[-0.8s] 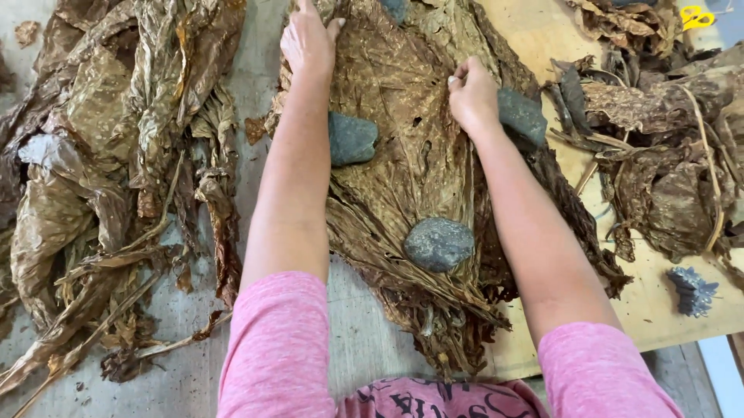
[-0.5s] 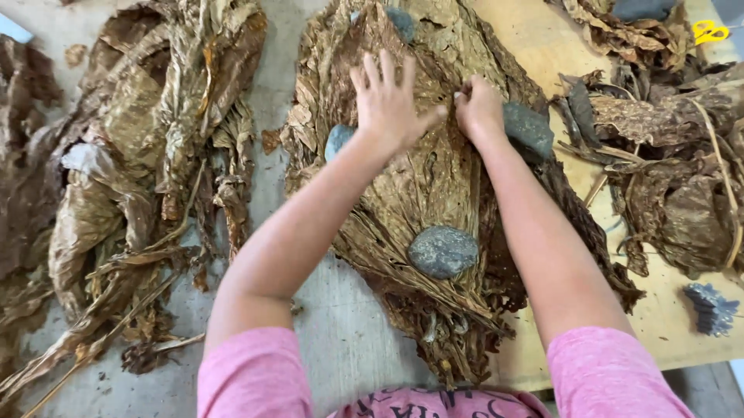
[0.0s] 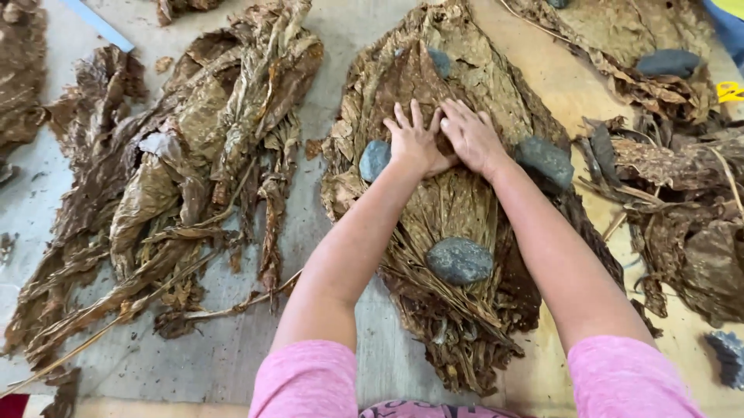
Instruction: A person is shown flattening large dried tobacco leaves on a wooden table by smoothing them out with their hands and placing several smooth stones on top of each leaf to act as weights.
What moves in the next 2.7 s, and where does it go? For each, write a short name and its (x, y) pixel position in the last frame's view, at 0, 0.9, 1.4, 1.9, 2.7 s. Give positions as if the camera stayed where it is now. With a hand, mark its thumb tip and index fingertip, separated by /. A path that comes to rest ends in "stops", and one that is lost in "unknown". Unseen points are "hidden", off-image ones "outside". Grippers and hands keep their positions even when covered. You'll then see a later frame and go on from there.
dark gray oblong stone: (544, 163) (545, 157) (490, 144) (496, 149) (481, 146)
large brown dried tobacco leaf: (435, 186) (442, 187) (440, 189) (436, 174) (434, 167)
left hand: (461, 164)/(439, 115) (470, 161)/(439, 114) (471, 163)/(440, 115) (422, 66)/(404, 49) (402, 39)/(378, 55)
right hand: (448, 123)/(443, 107) (528, 175)/(540, 138) (480, 163)/(479, 127) (476, 134)/(489, 102) (445, 45)/(445, 34)

